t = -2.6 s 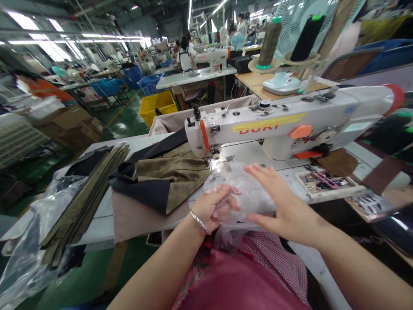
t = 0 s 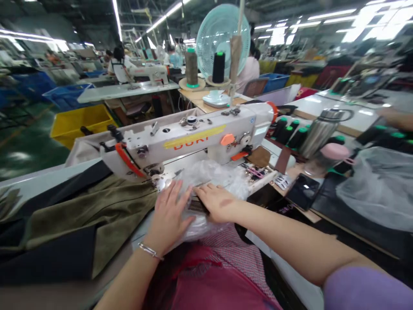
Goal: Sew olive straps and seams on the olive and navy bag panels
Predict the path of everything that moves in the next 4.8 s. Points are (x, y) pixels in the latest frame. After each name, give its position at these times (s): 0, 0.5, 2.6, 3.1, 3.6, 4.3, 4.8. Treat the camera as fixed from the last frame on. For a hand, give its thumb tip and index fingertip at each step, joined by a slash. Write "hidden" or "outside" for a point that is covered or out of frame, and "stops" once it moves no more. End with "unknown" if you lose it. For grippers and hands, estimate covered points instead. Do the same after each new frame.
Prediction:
clear plastic bag of straps: (206, 191) (230, 187) (249, 164) stops
short olive strap: hidden hidden hidden hidden (167, 226) (148, 233) (151, 196)
left hand: (192, 214)/(194, 191) (203, 216)/(196, 189) unknown
right hand: (209, 215)/(197, 192) (249, 176)/(245, 180) unknown

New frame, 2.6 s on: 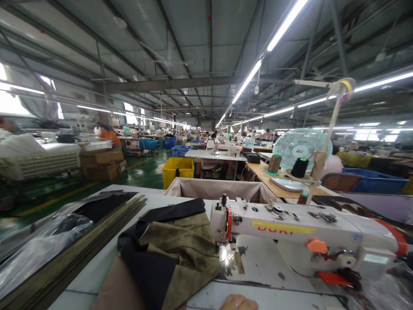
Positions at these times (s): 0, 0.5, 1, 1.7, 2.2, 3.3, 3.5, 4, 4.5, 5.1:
short olive strap: hidden hidden outside (226, 309) (219, 260) (229, 253) stops
olive and navy bag panel: (171, 254) (171, 254) (171, 254) (171, 254) (169, 247) (171, 243) stops

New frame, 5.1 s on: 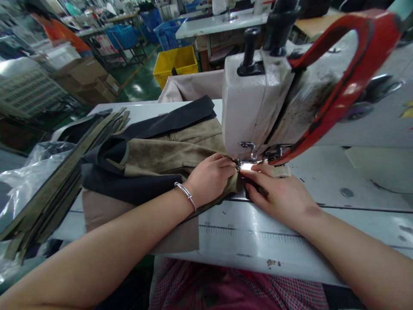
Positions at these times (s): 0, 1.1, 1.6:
olive and navy bag panel: (161, 164) (169, 172) (165, 218)
left hand: (233, 173)/(237, 176) (197, 141)/(202, 135) (159, 175)/(152, 165)
right hand: (250, 185)/(243, 173) (248, 196)/(235, 181) (234, 247)/(218, 243)

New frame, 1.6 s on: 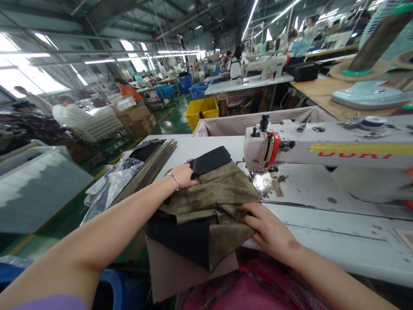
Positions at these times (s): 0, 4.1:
olive and navy bag panel: (201, 211) (316, 266)
left hand: (198, 182)/(192, 175) (253, 286)/(261, 286)
right hand: (251, 227)/(241, 224) (381, 225)/(380, 217)

